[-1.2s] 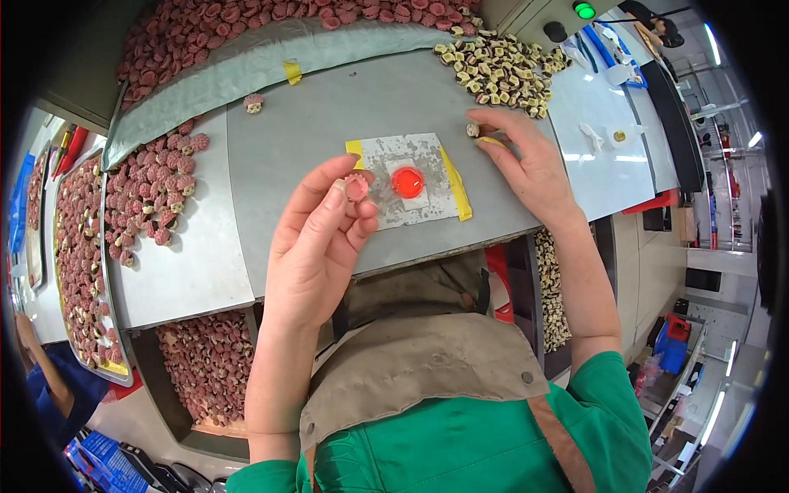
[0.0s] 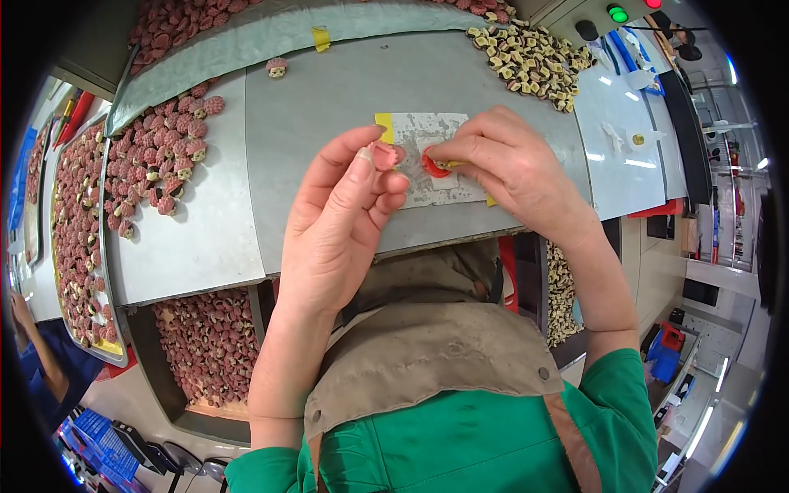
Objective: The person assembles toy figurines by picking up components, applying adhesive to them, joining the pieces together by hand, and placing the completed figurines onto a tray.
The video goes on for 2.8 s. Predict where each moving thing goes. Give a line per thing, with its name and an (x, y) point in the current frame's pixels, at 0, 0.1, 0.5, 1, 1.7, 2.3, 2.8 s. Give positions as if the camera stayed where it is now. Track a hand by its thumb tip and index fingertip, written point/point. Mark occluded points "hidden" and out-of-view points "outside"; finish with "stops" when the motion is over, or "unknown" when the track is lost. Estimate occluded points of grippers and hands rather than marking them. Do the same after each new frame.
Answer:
pink figurine cap: (385, 155) (390, 155) (394, 157) (426, 163) (448, 180) (419, 194) hidden
cream and brown figurine head: (440, 163) (439, 161) (441, 165) (444, 161) (456, 193) (422, 205) hidden
left hand: (362, 166)/(377, 122) (367, 163)/(379, 122) (366, 163)/(385, 131) (403, 167)/(417, 143) (440, 186)/(410, 131) (412, 211)/(384, 149) (87, 275)/(78, 270)
right hand: (462, 166)/(442, 151) (459, 165)/(440, 150) (462, 170)/(443, 154) (461, 168)/(447, 139) (443, 214)/(448, 165) (438, 213)/(441, 173) (566, 174)/(559, 174)

